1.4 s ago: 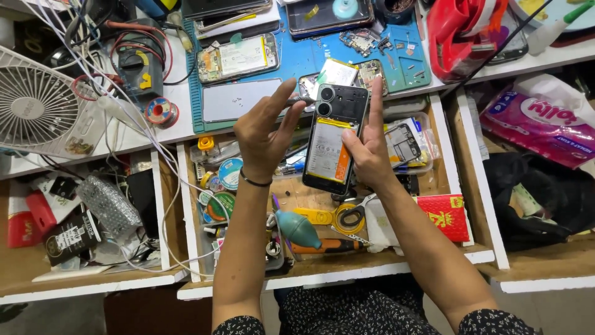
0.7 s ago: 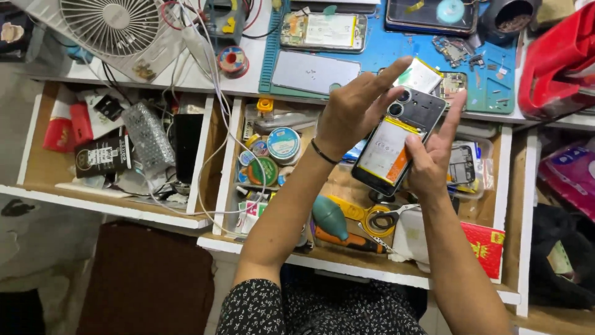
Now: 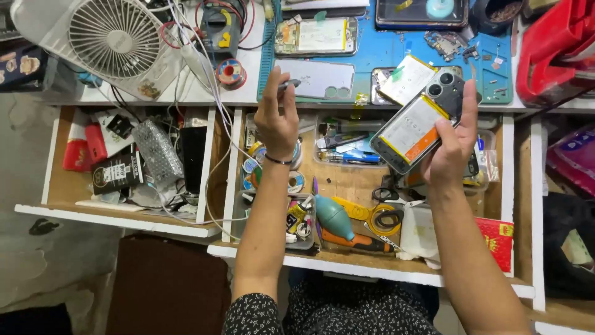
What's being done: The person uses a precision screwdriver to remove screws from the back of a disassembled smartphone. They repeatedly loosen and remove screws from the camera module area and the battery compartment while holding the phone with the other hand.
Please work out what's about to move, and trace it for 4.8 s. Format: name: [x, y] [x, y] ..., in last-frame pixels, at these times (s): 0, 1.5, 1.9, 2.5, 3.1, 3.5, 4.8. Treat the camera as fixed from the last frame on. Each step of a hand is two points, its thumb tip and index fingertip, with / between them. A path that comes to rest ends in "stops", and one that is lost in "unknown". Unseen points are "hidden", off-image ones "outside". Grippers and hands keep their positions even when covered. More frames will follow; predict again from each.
black smartphone with exposed battery: [423, 123] [421, 125] [411, 127] [413, 123] [412, 122] [419, 122] [417, 125]
black precision screwdriver: [289, 85] [342, 85] [374, 106] [380, 107] [389, 61] [402, 78] [406, 85]
left hand: [290, 89]/[275, 69] [341, 85]/[317, 62] [363, 105]/[343, 85] [374, 108]/[356, 85] [383, 68]/[362, 38] [401, 83]/[391, 49] [402, 89]/[394, 56]
right hand: [435, 122]/[471, 86] [441, 117]/[447, 93] [438, 114]/[424, 105] [423, 111]/[418, 116] [427, 112]/[423, 115] [439, 106]/[430, 110] [440, 110]/[434, 118]

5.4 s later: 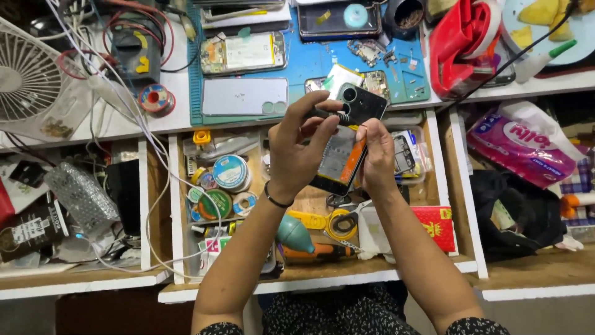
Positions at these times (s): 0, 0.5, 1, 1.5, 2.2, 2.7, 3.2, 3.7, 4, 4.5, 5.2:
black smartphone with exposed battery: [347, 139] [348, 142] [346, 142] [341, 145] [339, 145] [333, 149] [331, 154] [322, 164] stops
black precision screwdriver: [333, 114] [335, 119] [337, 119] [331, 117] [319, 109] [322, 115] [321, 120] [314, 110] [304, 107] [317, 101] [309, 104]
left hand: [336, 118]/[325, 91] [336, 122]/[330, 96] [339, 125]/[337, 98] [331, 121]/[333, 92] [321, 116]/[318, 85] [321, 115]/[324, 93] [322, 117]/[331, 96] [324, 112]/[320, 84] [319, 107]/[300, 73] [321, 112]/[318, 79] [320, 109]/[308, 82]
right hand: [373, 120]/[357, 141] [372, 122]/[356, 143] [371, 122]/[356, 141] [362, 125]/[352, 144] [361, 124]/[370, 98] [339, 140]/[389, 89] [336, 144]/[379, 92] [329, 155]/[366, 103] [327, 156]/[358, 103] [326, 158]/[362, 102] [329, 156]/[364, 106]

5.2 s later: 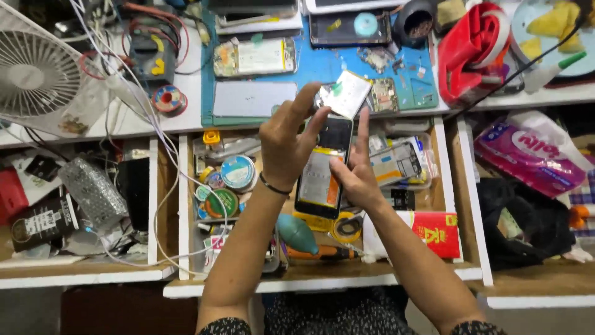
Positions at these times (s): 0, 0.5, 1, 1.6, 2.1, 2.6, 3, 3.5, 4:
black smartphone with exposed battery: [324, 166] [326, 167] [329, 162] [334, 161] [329, 160] [357, 139] [365, 137] [367, 142] [353, 142]
black precision screwdriver: [313, 108] [309, 110] [313, 109] [318, 119] [314, 107] [229, 83] [224, 93] [245, 90] [329, 113]
left hand: [324, 114]/[313, 86] [326, 115]/[308, 87] [322, 114]/[314, 90] [327, 122]/[325, 99] [320, 113]/[313, 87] [231, 82]/[217, 62] [224, 91]/[216, 78] [244, 91]/[230, 73] [327, 114]/[317, 92]
right hand: [332, 160]/[369, 111] [335, 156]/[370, 107] [338, 151]/[376, 103] [341, 153]/[377, 101] [337, 152]/[374, 100] [369, 134]/[401, 96] [375, 132]/[388, 102] [374, 140]/[384, 113] [378, 132]/[363, 128]

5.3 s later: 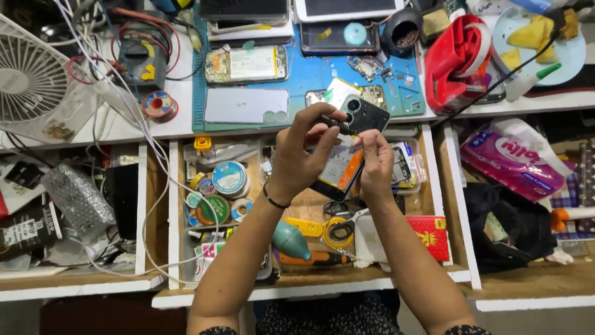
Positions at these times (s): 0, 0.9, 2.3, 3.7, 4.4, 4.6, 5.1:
black smartphone with exposed battery: [348, 149] [343, 153] [336, 156] [314, 173] stops
black precision screwdriver: [337, 125] [338, 130] [330, 125] [317, 126] [321, 120] [312, 119] [309, 116]
left hand: [336, 131]/[333, 108] [338, 135]/[338, 115] [334, 134]/[336, 117] [329, 124]/[341, 102] [331, 130]/[335, 100] [328, 118]/[316, 91] [324, 125]/[308, 96]
right hand: [368, 132]/[354, 147] [365, 132]/[356, 150] [342, 144]/[391, 106] [323, 178]/[353, 130] [319, 169]/[351, 120] [318, 165]/[352, 114] [324, 166]/[356, 117]

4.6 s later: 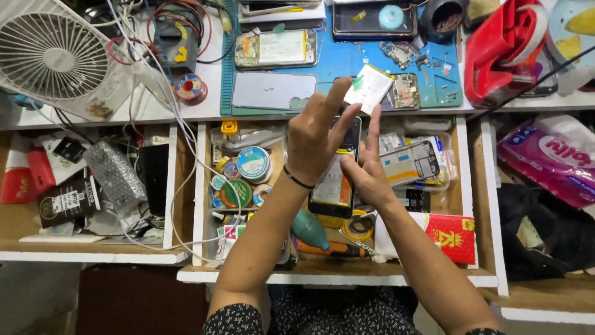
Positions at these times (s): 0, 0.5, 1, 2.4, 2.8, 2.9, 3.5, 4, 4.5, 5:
black smartphone with exposed battery: [335, 167] [338, 165] [339, 169] [378, 139] stops
black precision screwdriver: [341, 109] [338, 106] [345, 114] [248, 84] [227, 80] [221, 77] [266, 131] [250, 129] [277, 128] [284, 131]
left hand: [357, 109]/[347, 79] [352, 116]/[339, 85] [361, 127]/[353, 92] [254, 82]/[241, 63] [230, 81]/[217, 59] [222, 85]/[201, 54] [263, 140]/[271, 99] [251, 135]/[241, 88] [274, 138]/[272, 98] [280, 140]/[282, 98]
right hand: [343, 157]/[382, 106] [348, 159]/[386, 109] [348, 159]/[384, 110] [390, 133]/[436, 101] [391, 133]/[436, 100] [390, 134]/[435, 101] [388, 146]/[437, 106] stops

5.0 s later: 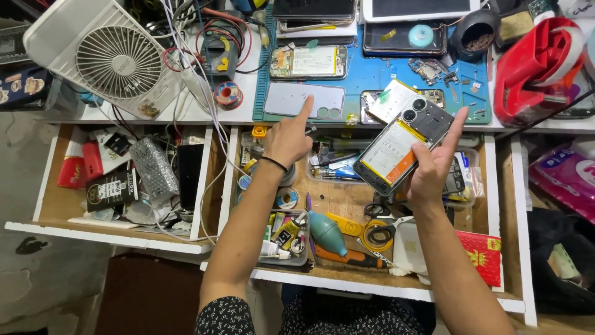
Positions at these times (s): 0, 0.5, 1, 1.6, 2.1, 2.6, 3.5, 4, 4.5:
black smartphone with exposed battery: [403, 145] [400, 144] [399, 147] [390, 150] [391, 150] [388, 148] [385, 153] stops
black precision screwdriver: [310, 131] [236, 75] [252, 93] [316, 92] [351, 114] [358, 121] [357, 124] [366, 130] [371, 133]
left hand: [306, 139]/[310, 100] [237, 69]/[222, 44] [247, 87]/[238, 85] [311, 86]/[299, 80] [344, 105]/[334, 100] [351, 112]/[342, 106] [348, 112]/[338, 103] [362, 122]/[358, 114] [365, 125]/[361, 123]
right hand: [412, 147]/[465, 109] [411, 139]/[462, 108] [409, 145]/[463, 108] [404, 146]/[428, 111] [413, 137]/[401, 130] [417, 135]/[394, 134] [398, 137]/[392, 142] [409, 138]/[392, 151] [406, 138]/[391, 152]

